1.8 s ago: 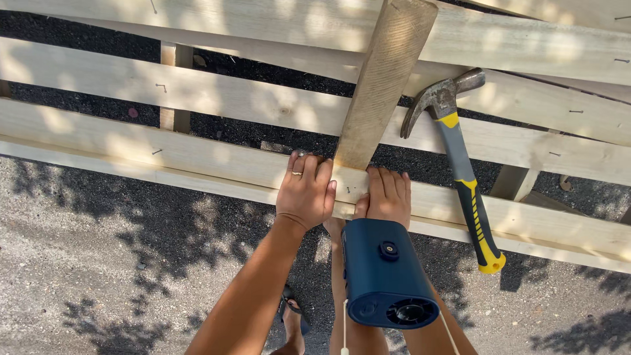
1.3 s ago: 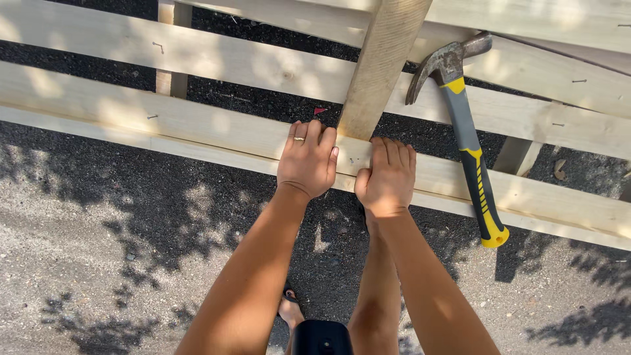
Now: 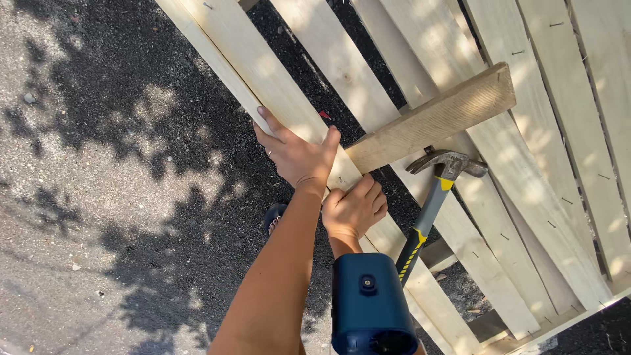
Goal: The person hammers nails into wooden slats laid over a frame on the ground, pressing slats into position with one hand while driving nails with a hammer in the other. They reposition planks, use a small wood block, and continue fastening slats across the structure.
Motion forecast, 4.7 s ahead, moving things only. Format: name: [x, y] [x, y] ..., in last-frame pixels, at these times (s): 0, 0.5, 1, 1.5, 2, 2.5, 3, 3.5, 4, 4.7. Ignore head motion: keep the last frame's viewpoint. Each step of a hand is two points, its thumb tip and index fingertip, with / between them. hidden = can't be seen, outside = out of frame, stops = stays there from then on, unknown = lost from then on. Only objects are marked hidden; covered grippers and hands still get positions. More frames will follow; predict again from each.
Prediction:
short brown wood block: [434, 120] [434, 120] [429, 108] [441, 115] [433, 121] [437, 116] [428, 106] [410, 117] [415, 105] [409, 124]
left hand: [333, 131]/[257, 108] [333, 120]/[256, 96] [331, 114]/[252, 90] [332, 114]/[253, 90] [330, 119]/[254, 93] [329, 118]/[252, 94] [330, 120]/[253, 95] [328, 120]/[252, 97] [320, 119]/[256, 104] [313, 130]/[257, 119]
right hand: [341, 191]/[368, 175] [473, 118]/[490, 93] [463, 53]/[473, 58] [477, 66]/[487, 71] [471, 70]/[479, 71] [464, 83]/[477, 81] [444, 84]/[461, 66] [421, 98]/[448, 79] [431, 66]/[450, 55] [412, 93]/[446, 80]

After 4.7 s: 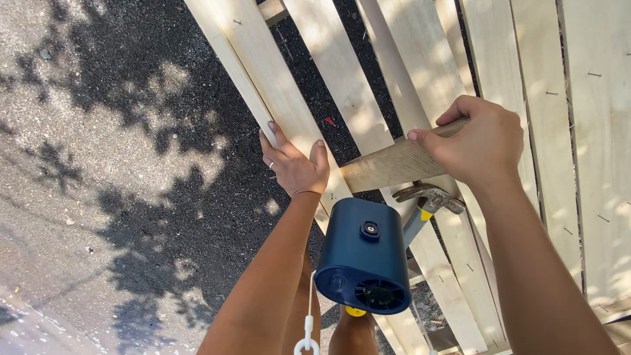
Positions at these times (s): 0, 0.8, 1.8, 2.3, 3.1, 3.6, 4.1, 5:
claw hammer with yellow and grey handle: [413, 229] [413, 229] [410, 267] [400, 265] [414, 258] [375, 278] [325, 265] [349, 266]
short brown wood block: [404, 161] [418, 153] [418, 153] [422, 157] [422, 158] [417, 150] stops
left hand: [316, 143]/[266, 126] [425, 159]/[411, 141] [410, 157]/[400, 144] [412, 163]/[401, 151] [409, 164]/[403, 148] [410, 154]/[409, 134] stops
right hand: [411, 136]/[444, 130] [490, 128]/[492, 130] [401, 258]/[382, 260] [391, 251]/[384, 262] [400, 239]/[395, 252] [367, 282]/[375, 268] [336, 276]/[346, 259] [344, 276]/[347, 261]

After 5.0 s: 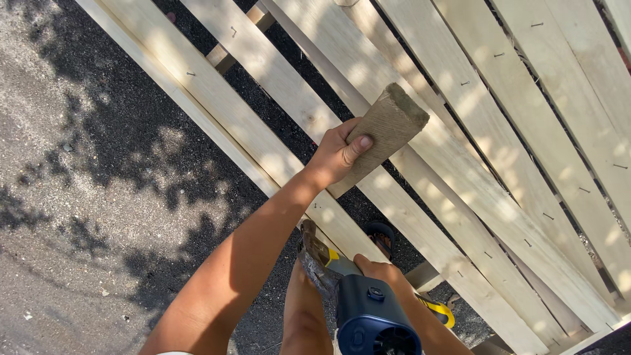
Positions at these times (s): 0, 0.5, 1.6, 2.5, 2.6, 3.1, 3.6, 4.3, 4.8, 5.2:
claw hammer with yellow and grey handle: [352, 270] [350, 250] [352, 242] [392, 253] [395, 249] [401, 238] [392, 236] [414, 237] [426, 219] [412, 228]
short brown wood block: [381, 134] [381, 133] [387, 138] [355, 118] [345, 100] [331, 77] stops
left hand: [373, 140]/[380, 125] [375, 137]/[380, 121] [383, 144]/[383, 133] [349, 102]/[363, 110] [331, 79]/[353, 84] [312, 110]/[308, 111] [313, 190]/[328, 166] [311, 188]/[324, 173] [304, 194]/[319, 172] [301, 205]/[320, 181]
right hand: [356, 285]/[356, 269] [357, 269]/[356, 254] [358, 260]/[358, 242] [391, 268]/[388, 254] [387, 262]/[393, 262] [392, 259]/[393, 255] [371, 239]/[375, 248] [400, 238]/[412, 233] [406, 221]/[430, 216] [327, 221]/[339, 205]

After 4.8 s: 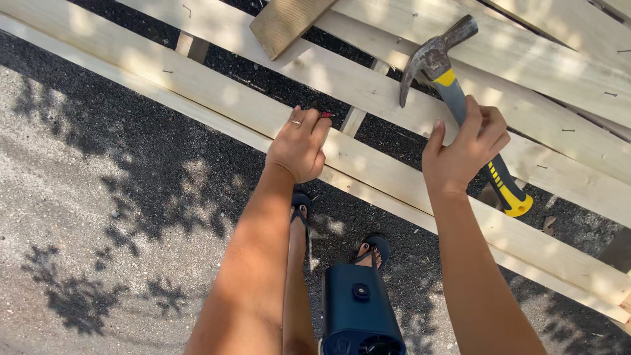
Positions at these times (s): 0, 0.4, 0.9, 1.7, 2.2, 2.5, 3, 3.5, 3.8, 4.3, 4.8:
claw hammer with yellow and grey handle: [467, 120] [472, 102] stops
short brown wood block: [291, 20] [291, 20] [291, 20] [291, 20] [291, 20] [291, 20] [291, 20] [365, 33] [313, 55] [286, 61] [256, 11]
left hand: [322, 150]/[327, 119] [324, 164]/[333, 130] [327, 170]/[332, 138] [339, 157]/[334, 156] [334, 155]/[330, 156] [332, 153]/[328, 157] [335, 155]/[336, 131] [326, 146]/[329, 126] [272, 112]/[269, 92] [251, 55]/[253, 54] [214, 12]/outside
right hand: [442, 124]/[467, 99] [356, 166]/[363, 145] [358, 177]/[364, 159] [350, 180]/[358, 160] [392, 172]/[392, 181] [397, 170]/[391, 179] [377, 155]/[383, 142] outside outside [275, 82]/[296, 36] outside

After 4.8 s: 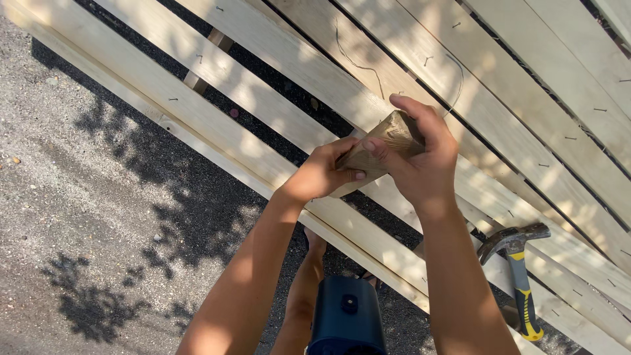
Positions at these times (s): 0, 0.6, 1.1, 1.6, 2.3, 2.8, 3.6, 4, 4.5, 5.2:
short brown wood block: [375, 153] [340, 158] [351, 133] [349, 122] [305, 123] [256, 61] [198, 15] [207, 6] [191, 29] [196, 26]
left hand: [366, 179]/[369, 153] [345, 168]/[344, 151] [334, 108]/[316, 80] [336, 105]/[319, 92] [251, 100]/[252, 100] [202, 63]/[214, 69] outside outside [167, 50]/[161, 47] [164, 53]/[161, 69]
right hand: [371, 143]/[400, 103] [352, 148]/[359, 135] [371, 78]/[376, 75] [359, 69]/[365, 73] [346, 95]/[351, 109] [312, 20]/[320, 38] outside outside outside outside

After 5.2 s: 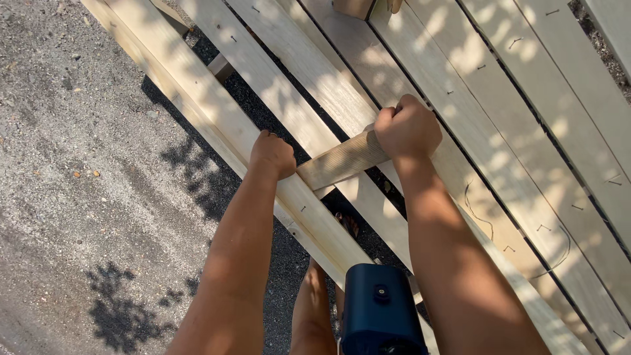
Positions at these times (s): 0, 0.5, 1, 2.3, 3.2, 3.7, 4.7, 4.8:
short brown wood block: [345, 161] [345, 161] [317, 106] [242, 28] [269, 16] outside outside outside
left hand: [292, 154]/[282, 162] [298, 157]/[280, 170] [259, 105]/[265, 108] [272, 30]/outside [280, 23]/outside outside outside outside
right hand: [387, 99]/[394, 104] [381, 101]/[389, 110] [375, 68]/[384, 91] outside outside outside outside outside

